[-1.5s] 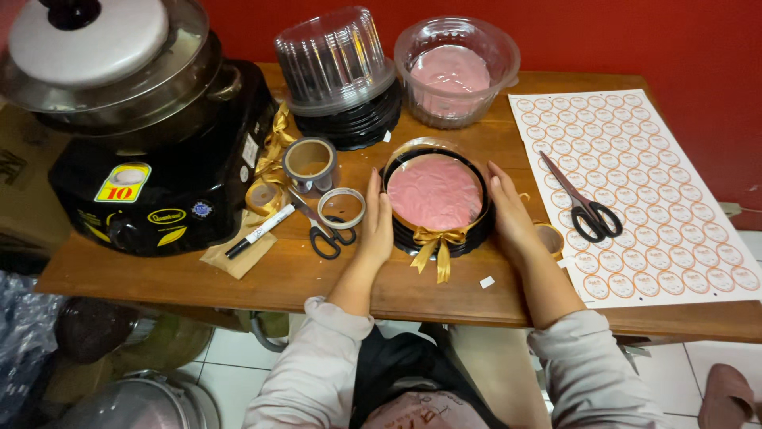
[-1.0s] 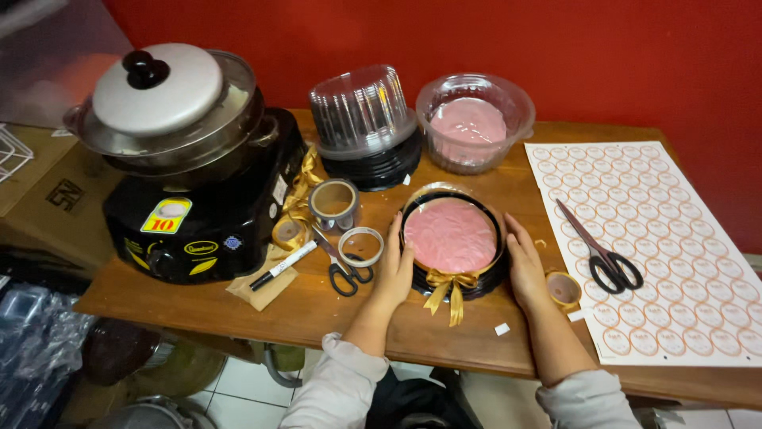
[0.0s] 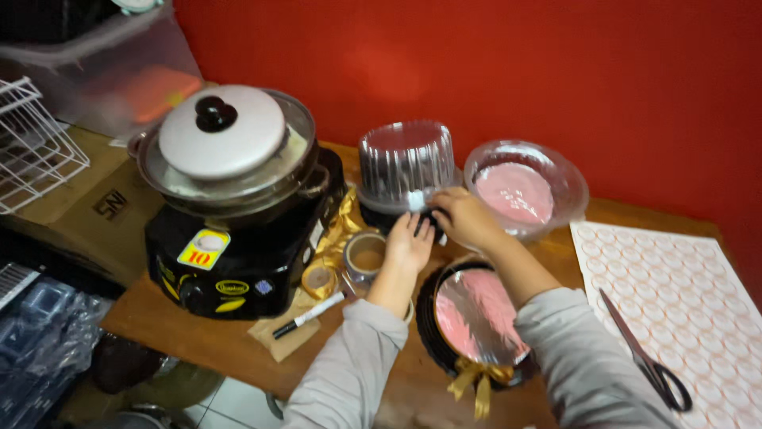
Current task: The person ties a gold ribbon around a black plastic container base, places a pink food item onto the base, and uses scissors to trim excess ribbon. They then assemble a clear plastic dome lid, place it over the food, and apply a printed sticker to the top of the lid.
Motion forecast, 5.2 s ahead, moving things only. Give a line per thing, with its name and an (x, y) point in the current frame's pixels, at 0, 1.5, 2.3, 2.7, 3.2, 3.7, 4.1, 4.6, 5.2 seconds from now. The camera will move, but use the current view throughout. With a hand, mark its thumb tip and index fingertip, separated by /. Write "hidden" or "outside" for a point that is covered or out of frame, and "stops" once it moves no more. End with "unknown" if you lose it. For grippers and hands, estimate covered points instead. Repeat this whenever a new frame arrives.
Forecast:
stack of clear plastic dome lids: (408, 167) (418, 162) (418, 164) (416, 164) (418, 162) (418, 155) (414, 151) (453, 123) (556, 154)
left hand: (408, 210)/(410, 213) (429, 204)/(411, 190) (423, 206)/(409, 194) (422, 207)/(408, 197) (425, 206)/(410, 195) (425, 202)/(409, 192) (424, 201)/(407, 190) (459, 194)/(448, 172) (527, 204)/(525, 195)
right hand: (434, 214)/(430, 205) (440, 204)/(438, 194) (429, 202)/(437, 204) (426, 204)/(439, 205) (428, 199)/(442, 203) (429, 194)/(440, 198) (426, 191)/(434, 193) (463, 199)/(480, 197) (533, 220)/(548, 243)

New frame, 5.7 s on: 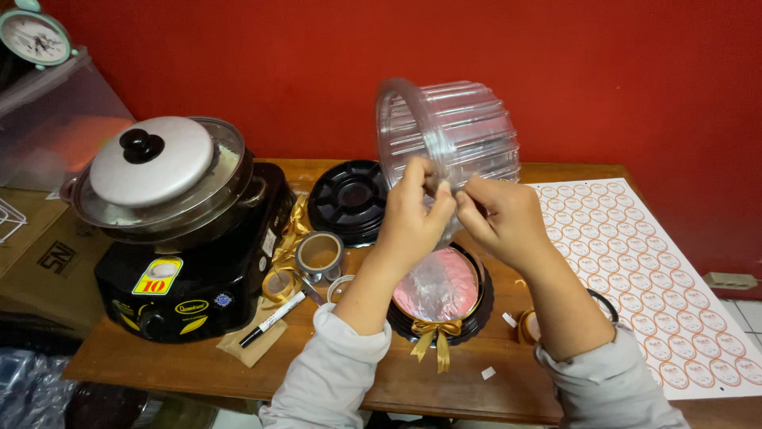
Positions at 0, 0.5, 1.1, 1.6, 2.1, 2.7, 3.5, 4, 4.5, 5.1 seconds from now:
stack of clear plastic dome lids: (448, 137) (450, 120) (453, 153) (458, 155) (469, 155) (449, 143) (344, 173) stops
clear ribbed plastic dome lid: hidden hidden hidden hidden hidden (495, 170) (453, 144) (448, 146) (513, 146) (425, 164)
left hand: (445, 187)/(440, 178) (448, 159)/(449, 129) (441, 151)/(439, 161) (435, 167)/(438, 176) (455, 167)/(455, 178) (405, 131)/(408, 140) (312, 213)/(325, 197) (347, 180)/(306, 163) (491, 152)/(478, 161) (465, 161)/(455, 167)
right hand: (460, 194)/(474, 216) (460, 130)/(466, 154) (454, 125)/(462, 144) (465, 146)/(468, 165) (475, 146)/(480, 163) (517, 139)/(515, 154) (520, 132)/(522, 158) (503, 139)/(504, 166) (487, 170)/(502, 184) (505, 170)/(516, 191)

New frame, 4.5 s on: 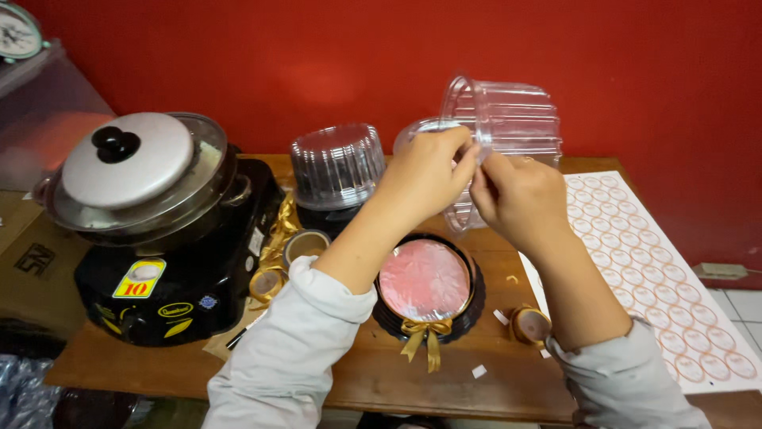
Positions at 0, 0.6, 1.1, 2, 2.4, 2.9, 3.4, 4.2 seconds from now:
clear ribbed plastic dome lid: (502, 143) (411, 162) (505, 150) (483, 203) (470, 206) (442, 298) (440, 321) (429, 329)
left hand: (479, 150)/(466, 159) (453, 159)/(443, 166) (467, 150)/(482, 134) (429, 182)/(452, 166) (412, 177)/(442, 159) (435, 206)/(449, 195) (432, 242)/(450, 221) (442, 240)/(453, 222)
right hand: (476, 168)/(492, 183) (494, 169)/(506, 190) (464, 172)/(481, 190) (444, 269)/(469, 174) (458, 272)/(475, 178) (459, 228)/(435, 200) (458, 245)/(452, 245) (463, 257)/(473, 253)

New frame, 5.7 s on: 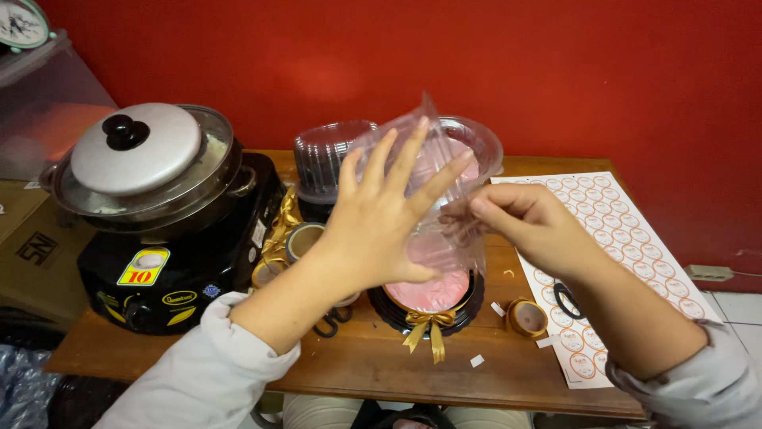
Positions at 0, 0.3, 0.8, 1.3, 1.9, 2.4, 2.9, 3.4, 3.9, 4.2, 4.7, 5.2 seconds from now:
clear ribbed plastic dome lid: (423, 197) (426, 217) (433, 237) (455, 213) (432, 200) (433, 224) (441, 216) (441, 257) (447, 281) (453, 303) (463, 295) (491, 221)
left hand: (432, 278)/(467, 161) (432, 291)/(468, 184) (432, 311)/(453, 185) (444, 287)/(396, 164) (432, 269)/(395, 191) (420, 290)/(393, 207) (427, 284)/(404, 206) (442, 358)/(492, 231) (436, 357)/(456, 221) (429, 369)/(451, 232) (417, 344)/(443, 224) (419, 258)/(387, 143)
right hand: (471, 204)/(446, 213) (467, 217)/(451, 232) (490, 222)/(472, 238) (530, 172)/(516, 193) (490, 254)/(461, 201) (477, 272)/(449, 246) (468, 253)/(446, 236) (452, 269)/(437, 277) (460, 271)/(436, 262) (469, 285)/(443, 274) (486, 260)/(471, 266) (505, 200)/(483, 197)

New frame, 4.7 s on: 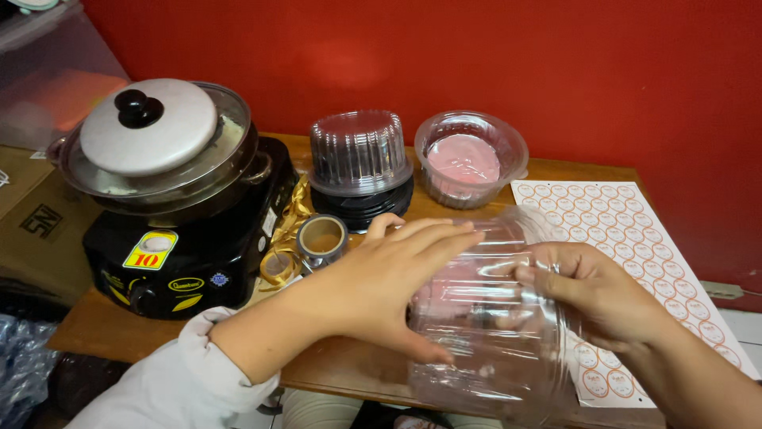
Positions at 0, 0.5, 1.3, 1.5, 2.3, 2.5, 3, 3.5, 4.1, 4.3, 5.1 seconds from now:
clear ribbed plastic dome lid: (494, 312) (530, 234) (535, 184) (544, 183) (522, 189) (521, 185) (472, 205) (474, 259) (448, 263) stops
clear ribbed plastic dome lid: hidden (462, 221) (352, 115) (323, 55) (348, 124) (352, 132) stops
left hand: (446, 365)/(480, 237) (454, 273)/(427, 144) (304, 126)/(279, 92) (321, 72)/(268, 15) (399, 118)/(390, 83) (399, 160)/(428, 170) (376, 228)/(391, 217) (375, 284)/(381, 242) (385, 268)/(384, 250) (378, 268)/(375, 249) (437, 233)/(420, 206)
right hand: (519, 275)/(500, 279) (547, 214)/(522, 208) (650, 171)/(616, 172) (646, 180)/(622, 179) (618, 192)/(603, 191) (597, 206)/(579, 202) (532, 259)/(532, 244) (574, 284)/(540, 250) (512, 268)/(500, 244) (515, 270)/(509, 250) (457, 233)/(465, 209)

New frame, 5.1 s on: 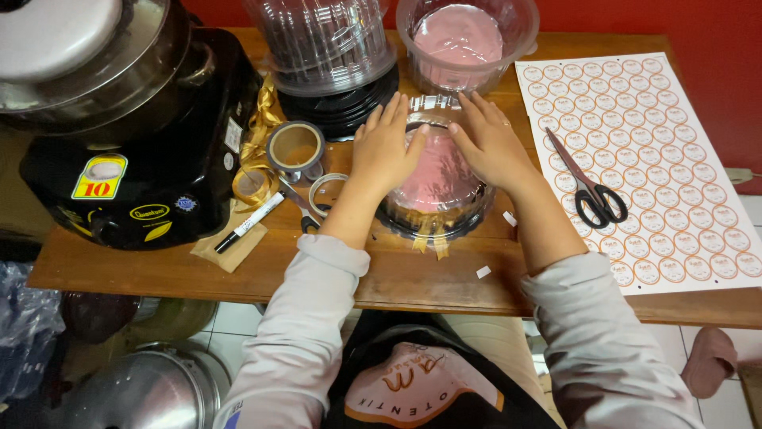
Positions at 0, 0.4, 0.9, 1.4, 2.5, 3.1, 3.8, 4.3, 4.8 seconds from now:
pink cake on black base with gold bow: (433, 179) (433, 179) (433, 179) (433, 179) (433, 179) (433, 179) (433, 179) (437, 183) (459, 144)
clear ribbed plastic dome lid: (435, 161) (435, 161) (432, 157) (432, 158) (434, 160) (436, 169) (439, 166) (438, 168) (459, 127)
left hand: (426, 129)/(405, 99) (427, 125)/(407, 97) (410, 94)/(410, 72) (415, 106)/(424, 87) (383, 141)/(383, 110) (393, 138)/(397, 112) (391, 128)/(389, 103) (400, 153)/(390, 119) (414, 134)/(399, 76)
right hand: (448, 127)/(458, 97) (452, 127)/(460, 95) (437, 106)/(442, 69) (443, 115)/(442, 84) (490, 150)/(492, 112) (483, 140)/(480, 107) (492, 133)/(496, 102) (494, 141)/(494, 113) (525, 125)/(548, 62)

